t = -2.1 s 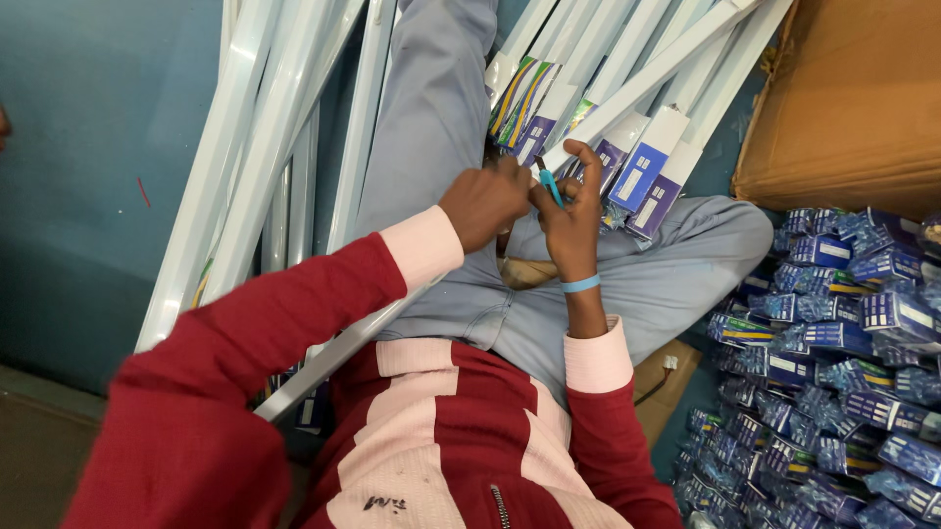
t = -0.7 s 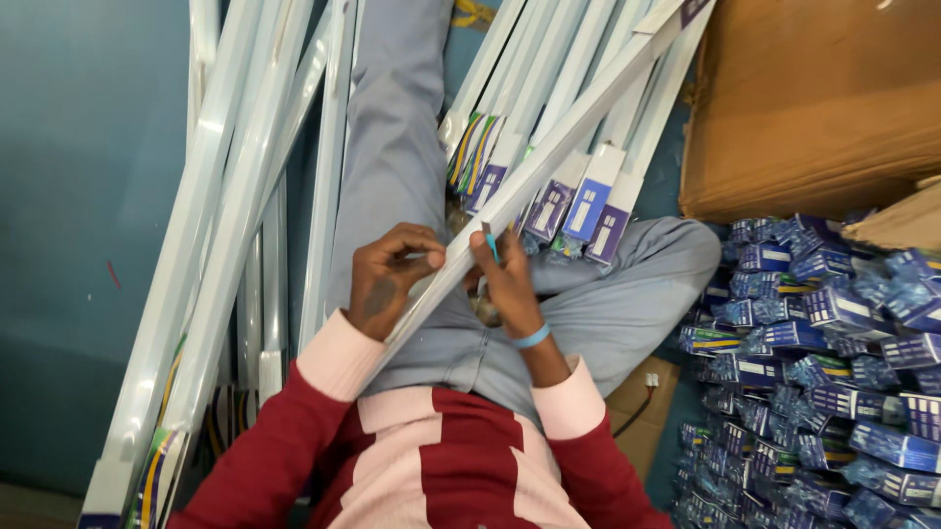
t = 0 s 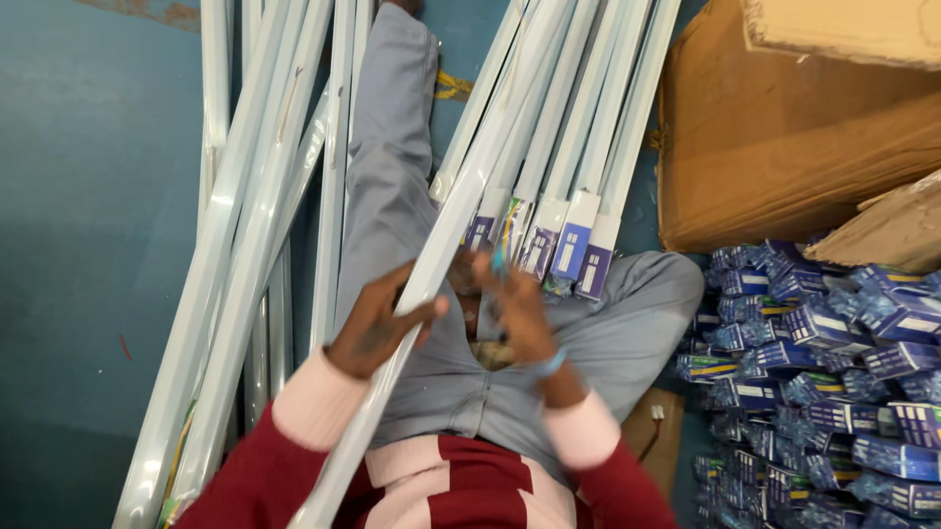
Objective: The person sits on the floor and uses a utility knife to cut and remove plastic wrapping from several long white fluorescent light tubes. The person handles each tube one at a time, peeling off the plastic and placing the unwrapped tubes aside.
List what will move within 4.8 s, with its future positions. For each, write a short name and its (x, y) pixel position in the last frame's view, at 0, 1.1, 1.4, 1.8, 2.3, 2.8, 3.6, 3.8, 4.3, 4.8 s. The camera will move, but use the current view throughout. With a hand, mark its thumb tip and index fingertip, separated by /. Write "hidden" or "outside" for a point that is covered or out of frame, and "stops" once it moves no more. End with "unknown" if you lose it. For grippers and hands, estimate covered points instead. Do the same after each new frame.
blue utility knife: (498, 262) (535, 209) (568, 258) (584, 293) (534, 274) (544, 257) (540, 249) (514, 255) (525, 318) (496, 329)
long white tube light: (438, 253) (570, 64) (549, 92) (549, 92) (549, 92) (551, 99) (552, 118) (552, 118) hidden hidden
long white tube light: (328, 220) (328, 220) (331, 254) (309, 247) (345, 266) (365, 276) (415, 312) (428, 315) (431, 348) (407, 330)
left hand: (441, 309)/(444, 274) (437, 257)/(445, 237) (344, 294)/(310, 276) (326, 274)/(307, 269) (367, 318)/(359, 286) (386, 335)/(372, 296) (398, 390)/(378, 336) (422, 379)/(385, 317) (435, 371)/(447, 359) (407, 370)/(393, 326)
right hand: (485, 269)/(476, 266) (522, 214)/(539, 196) (539, 256)/(552, 252) (559, 290)/(566, 280) (500, 268)/(522, 250) (517, 254)/(533, 220) (516, 232)/(504, 208) (479, 227)/(467, 209) (490, 312)/(481, 298) (496, 345)/(491, 313)

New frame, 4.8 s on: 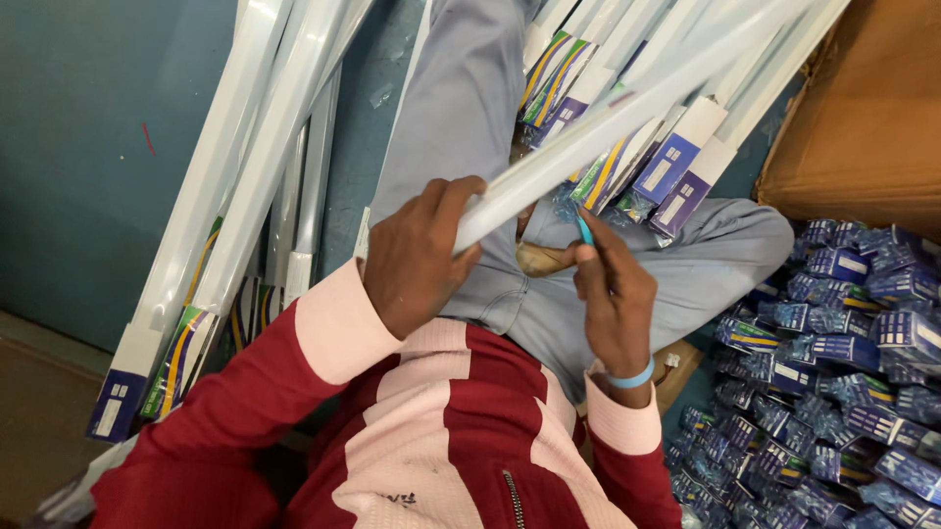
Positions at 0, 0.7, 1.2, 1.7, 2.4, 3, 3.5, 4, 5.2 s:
blue utility knife: (585, 231) (518, 249) (516, 256) (565, 221) (559, 225) (604, 221) (568, 244) (623, 215) (578, 264)
left hand: (474, 245)/(476, 190) (493, 242)/(507, 213) (492, 242)/(507, 211) (493, 243)/(509, 210) (495, 242)/(514, 209) (501, 245)/(518, 212) (503, 249)/(525, 217) (502, 249)/(516, 223) (514, 249)/(538, 211)
right hand: (580, 249)/(584, 211) (517, 260)/(523, 233) (517, 273)/(522, 247) (566, 244)/(572, 213) (575, 233)/(519, 209) (616, 220)/(574, 208) (586, 255)/(540, 228) (615, 218)/(590, 202) (543, 236)/(545, 243)

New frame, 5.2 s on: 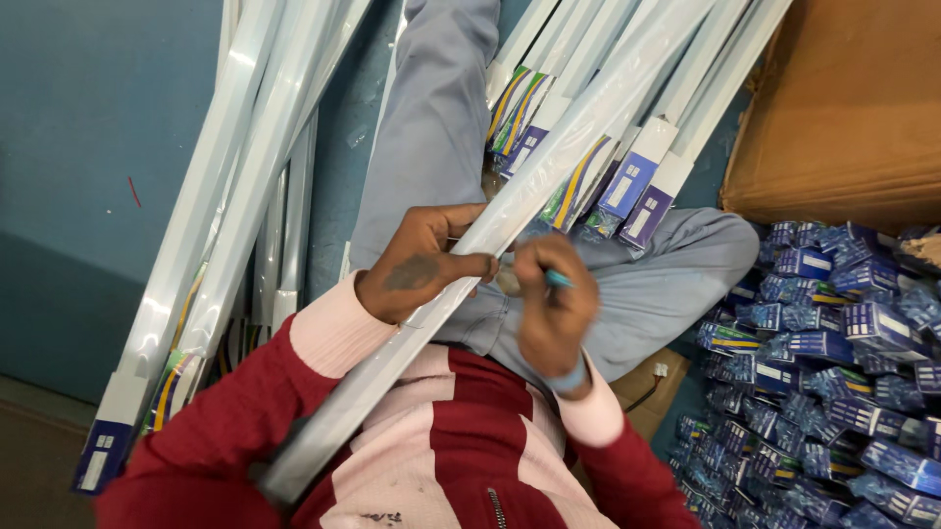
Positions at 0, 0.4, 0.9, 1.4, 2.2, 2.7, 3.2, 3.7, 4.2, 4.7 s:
blue utility knife: (554, 276) (785, 262) (625, 174) (693, 129) (652, 207) (629, 211) (628, 217) (651, 208) (587, 195) (733, 5)
long white tube light: (497, 225) (480, 214) (494, 219) (523, 215) (537, 219) (539, 204) (540, 211) (537, 221) (537, 185) (563, 130)
left hand: (495, 267)/(516, 229) (485, 241)/(472, 191) (466, 283)/(487, 197) (478, 292)/(500, 213) (562, 195)/(558, 183) (540, 183)/(534, 186) (555, 186)/(550, 177) (536, 202)/(531, 192) (559, 136)/(555, 118) (524, 248)/(533, 145)
right hand: (519, 253)/(522, 259) (738, 243)/(777, 230) (625, 183)/(633, 172) (677, 124)/(676, 119) (595, 179)/(604, 178) (577, 187)/(584, 187) (575, 191)/(584, 194) (601, 178)/(607, 180) (573, 186)/(563, 184) outside/(695, 9)

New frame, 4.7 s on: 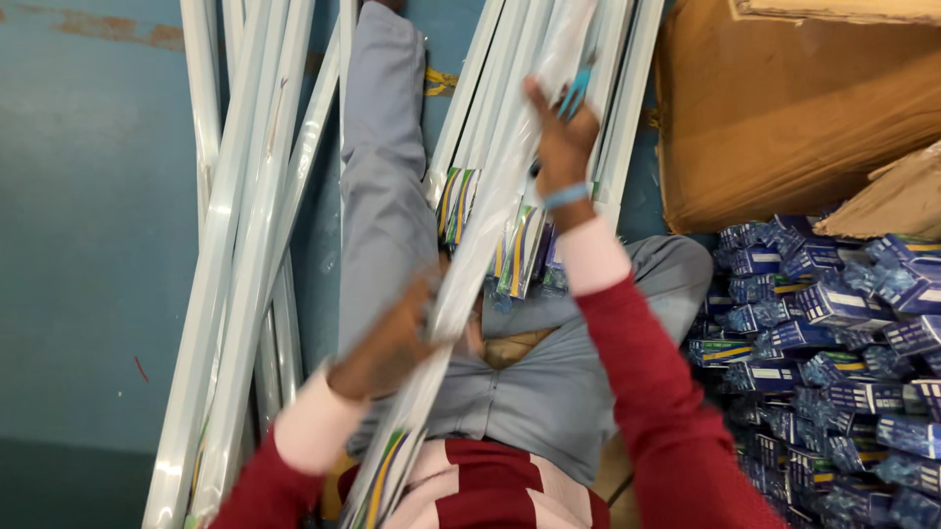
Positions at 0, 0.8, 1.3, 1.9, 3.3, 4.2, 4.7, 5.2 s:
blue utility knife: (575, 93) (564, 191) (620, 160) (606, 235) (541, 239) (549, 202) (570, 254) (514, 298)
long white tube light: (493, 213) (574, 79) (537, 99) stops
long white tube light: (347, 169) (347, 169) (347, 169) (322, 249) (411, 309) (434, 326) (486, 319) (526, 326)
left hand: (473, 333)/(449, 250) (502, 261)/(508, 220) (336, 297)/(309, 272) (351, 269)/(346, 269) (454, 353)/(458, 302) (468, 384)/(475, 336) (481, 354)/(470, 304) (410, 330)/(414, 319)
right hand: (530, 85)/(549, 102) (525, 190)/(554, 165) (583, 162)/(612, 168) (576, 232)/(590, 221) (547, 241)/(556, 231) (552, 201)/(564, 199) (513, 262)/(519, 239) (463, 332)/(465, 319)

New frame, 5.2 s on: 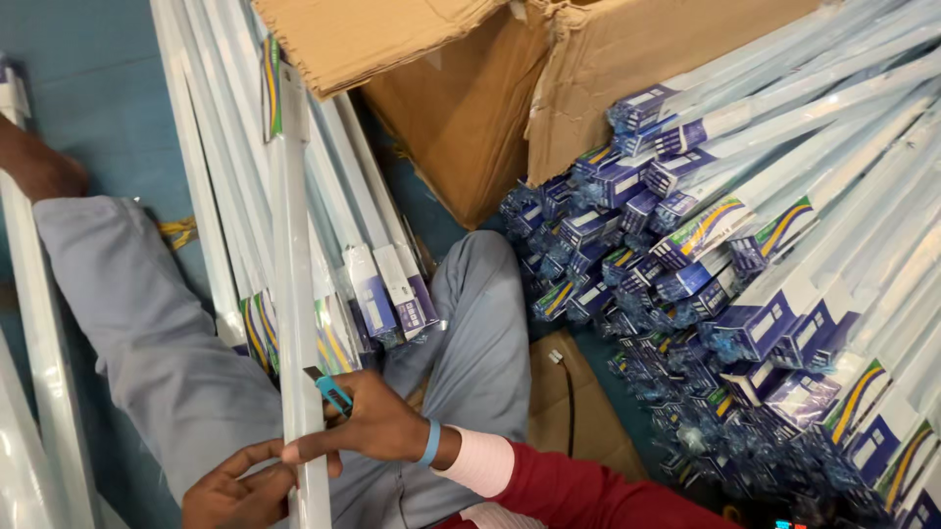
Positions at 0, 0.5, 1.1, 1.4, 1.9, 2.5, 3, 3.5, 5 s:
blue utility knife: (332, 391) (346, 347) (352, 356) (338, 355) (331, 397) (352, 405) (371, 417) (351, 480) (334, 297)
long white tube light: (304, 433) (329, 437) (341, 430) (324, 453) (301, 456) (311, 440) (318, 433) (337, 425) (329, 410)
left hand: (294, 472)/(296, 456) (305, 432)/(283, 399) (309, 423)/(273, 387) (331, 455)/(308, 412) (321, 458)/(270, 433) (327, 450)/(283, 420) (335, 437)/(291, 405) (347, 432)/(324, 395) (304, 451)/(314, 416)
right hand: (295, 460)/(300, 442) (311, 394)/(300, 369) (316, 397)/(306, 366) (318, 374)/(313, 336) (338, 403)/(323, 389) (363, 410)/(357, 415) (371, 403)/(366, 430) (346, 465)/(345, 449) (303, 318)/(319, 324)

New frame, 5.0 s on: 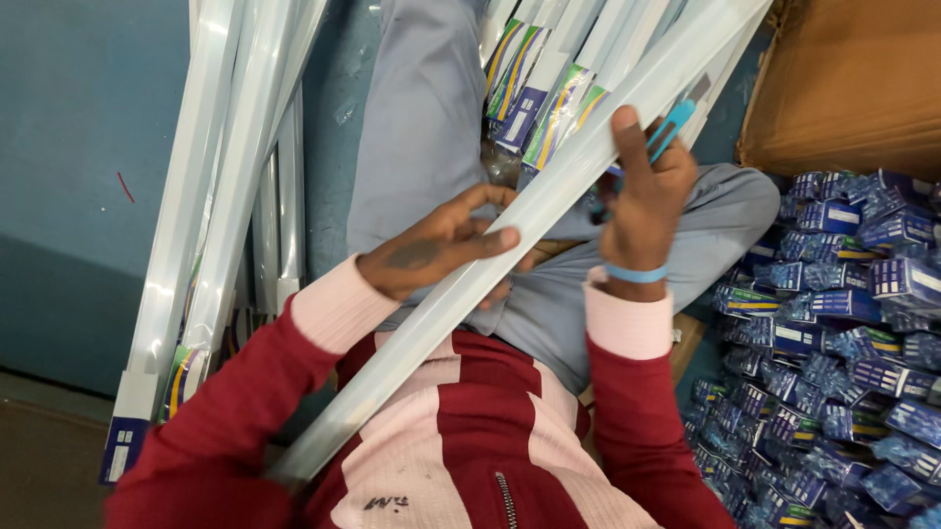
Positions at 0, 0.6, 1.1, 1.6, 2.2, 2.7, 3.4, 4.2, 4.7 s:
blue utility knife: (666, 132) (544, 277) (506, 259) (530, 264) (548, 223) (555, 221) (525, 249) (575, 210) (563, 248)
long white tube light: (532, 215) (496, 189) (473, 218) (478, 222) (485, 225) (492, 218) (488, 223) (503, 222) (505, 226)
left hand: (522, 233)/(529, 209) (461, 249)/(452, 209) (462, 256)/(466, 222) (465, 262)/(477, 225) (473, 263)/(485, 232) (474, 265)/(486, 231) (480, 258)/(490, 229) (484, 262)/(497, 232) (487, 259)/(502, 232)
right hand: (622, 120)/(615, 139) (524, 273)/(526, 255) (509, 268)/(504, 245) (524, 268)/(528, 249) (543, 232)/(546, 209) (552, 232)/(558, 209) (535, 268)/(526, 236) (571, 224)/(579, 200) (545, 266)/(537, 236)

